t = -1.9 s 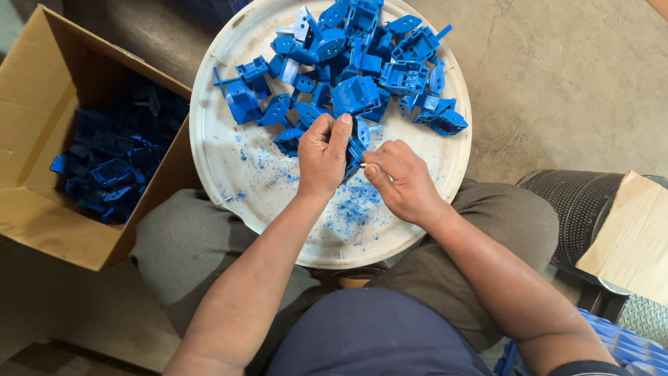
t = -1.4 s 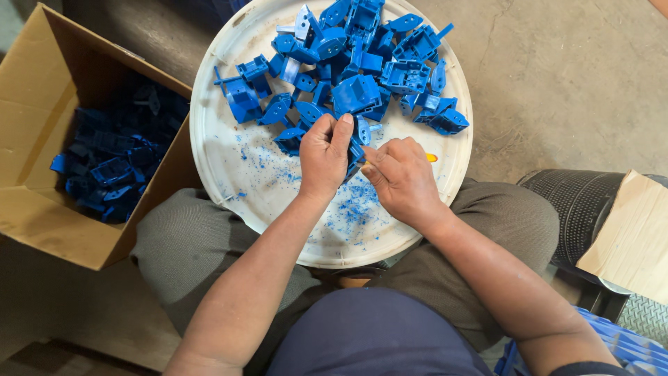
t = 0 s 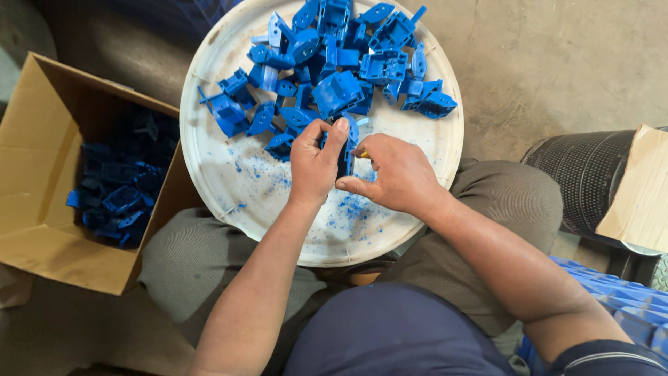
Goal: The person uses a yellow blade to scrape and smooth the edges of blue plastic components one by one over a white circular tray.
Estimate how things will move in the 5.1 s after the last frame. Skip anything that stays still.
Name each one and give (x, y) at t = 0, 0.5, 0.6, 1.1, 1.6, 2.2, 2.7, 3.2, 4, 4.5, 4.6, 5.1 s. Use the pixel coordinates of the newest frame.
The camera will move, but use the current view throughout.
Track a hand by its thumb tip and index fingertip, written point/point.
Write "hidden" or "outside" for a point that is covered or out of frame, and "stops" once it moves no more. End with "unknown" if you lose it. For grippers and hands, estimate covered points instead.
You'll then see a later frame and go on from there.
blue plastic component: (347, 148) (344, 157) (344, 156) (344, 154) (344, 152) (344, 152) (341, 147) (340, 147) (331, 152) (341, 149) stops
yellow-handled blade: (364, 154) (361, 159) (362, 161) (360, 170) (361, 170) (362, 167) (378, 172) (368, 160) (365, 157) (361, 159) stops
left hand: (342, 124)/(340, 145) (344, 126)/(341, 146) (343, 127)/(340, 148) (344, 125)/(339, 148) (339, 122)/(336, 146) (338, 121)/(336, 146) (328, 115)/(330, 140) (309, 118)/(326, 133) (304, 117)/(320, 135) (327, 119)/(329, 137) stops
right hand: (340, 190)/(359, 157) (337, 202)/(361, 159) (337, 200)/(363, 162) (338, 193)/(362, 175) (339, 191)/(361, 176) (338, 190)/(366, 174) (338, 187)/(368, 178) (342, 169)/(363, 168) (339, 184)/(360, 160) stops

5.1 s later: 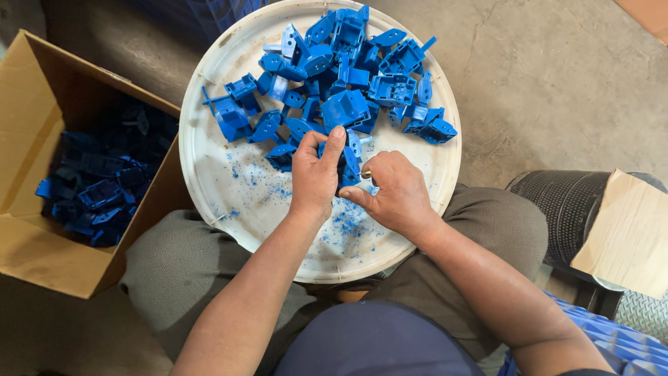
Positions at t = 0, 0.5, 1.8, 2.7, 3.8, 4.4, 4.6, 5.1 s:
yellow-handled blade: (366, 174) (365, 171) (369, 163) (368, 199) (368, 173) (367, 178) (365, 181) (370, 166)
left hand: (338, 132)/(336, 150) (338, 130)/(337, 149) (343, 136)/(342, 144) (337, 132)/(335, 144) (339, 128)/(335, 144) (342, 131)/(334, 148) (340, 132)/(332, 147) (350, 136)/(334, 123)
right hand: (340, 198)/(365, 177) (337, 197)/(363, 173) (373, 172)/(369, 175) (353, 197)/(360, 195) (346, 191)/(364, 172) (347, 192)/(371, 182) (345, 192)/(372, 188) (351, 173)/(357, 170)

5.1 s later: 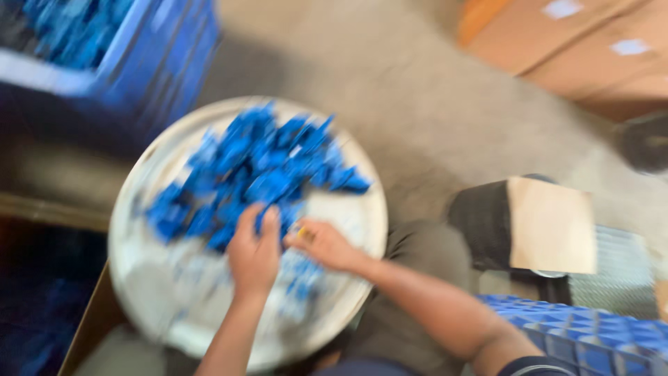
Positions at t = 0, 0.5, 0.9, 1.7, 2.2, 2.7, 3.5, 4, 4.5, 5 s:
blue plastic component: (282, 228) (283, 232) (281, 248) (281, 236) (282, 235) (280, 231) (280, 235) stops
yellow-handled blade: (303, 233) (303, 224) (295, 234) (299, 232) (298, 242) (301, 250) (303, 228) stops
left hand: (272, 213)/(258, 205) (271, 217)/(266, 215) (273, 225)/(268, 224) (273, 210)/(271, 218) (274, 211)/(271, 219) (269, 209)/(266, 217) (261, 216)/(277, 220) stops
right hand: (286, 243)/(293, 239) (291, 233)/(295, 234) (290, 236)/(288, 240) (282, 278)/(295, 236) (279, 273)/(303, 249) (280, 264)/(305, 255) (284, 259)/(299, 231) (283, 260)/(300, 234) stops

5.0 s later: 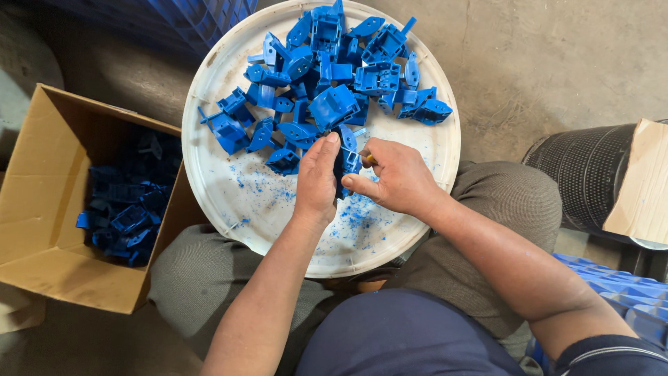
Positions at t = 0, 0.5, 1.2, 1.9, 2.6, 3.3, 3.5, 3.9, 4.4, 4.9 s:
blue plastic component: (348, 162) (345, 158) (343, 152) (343, 152) (341, 144) (342, 146) (341, 145) (339, 160) stops
left hand: (331, 137)/(344, 145) (332, 135)/(335, 159) (329, 134)/(332, 156) (330, 133)/(329, 150) (328, 156)/(332, 150) (331, 159)/(334, 151) (331, 153)/(334, 150) (318, 133)/(332, 150) (325, 135)/(333, 158) (331, 134)/(335, 156)
right hand: (344, 184)/(367, 164) (346, 180)/(366, 180) (341, 180)/(364, 160) (344, 177)/(365, 169) (340, 175)/(370, 171) (340, 174)/(373, 175) (341, 172)/(373, 174) (338, 203)/(358, 162) (335, 209)/(354, 163) (336, 202)/(359, 167)

